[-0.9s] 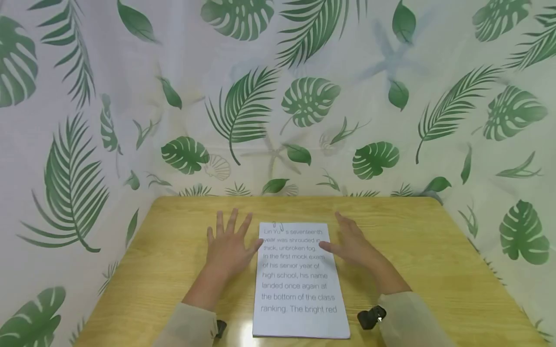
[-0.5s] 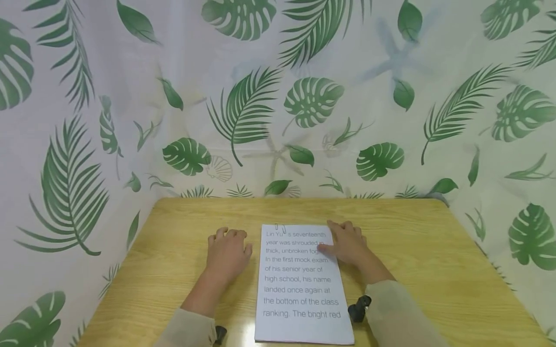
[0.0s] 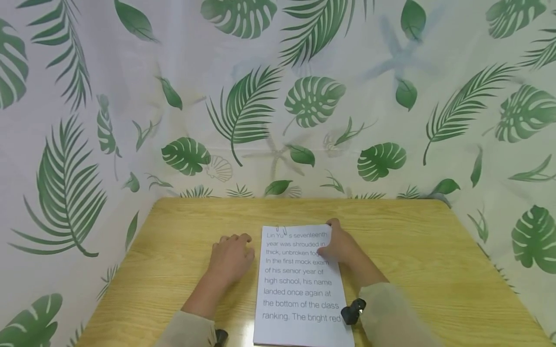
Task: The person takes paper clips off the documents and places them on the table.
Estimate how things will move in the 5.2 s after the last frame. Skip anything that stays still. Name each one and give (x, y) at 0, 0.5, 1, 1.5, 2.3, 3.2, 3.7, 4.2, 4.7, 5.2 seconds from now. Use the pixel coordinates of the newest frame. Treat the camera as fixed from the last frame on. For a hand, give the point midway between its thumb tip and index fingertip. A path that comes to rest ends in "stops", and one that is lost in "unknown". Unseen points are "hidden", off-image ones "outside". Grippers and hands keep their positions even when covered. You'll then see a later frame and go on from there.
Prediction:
small metal paper clip: (277, 228) (277, 228) (277, 228) (274, 225) (265, 223) (242, 228) (242, 231) stops
left hand: (263, 238) (271, 231) (279, 220) (284, 221) (277, 220) (256, 225) (257, 229) (254, 222) (278, 220) (294, 225)

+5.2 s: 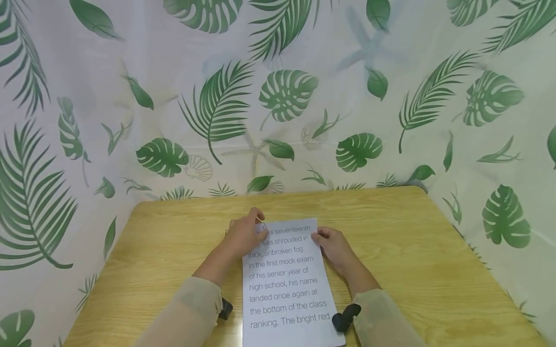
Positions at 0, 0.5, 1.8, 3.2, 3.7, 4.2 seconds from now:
green paper clip: (264, 227) (265, 226) (266, 225) (236, 221) (234, 233) (234, 235)
left hand: (276, 220) (277, 221) (279, 221) (249, 216) (248, 230) (247, 231)

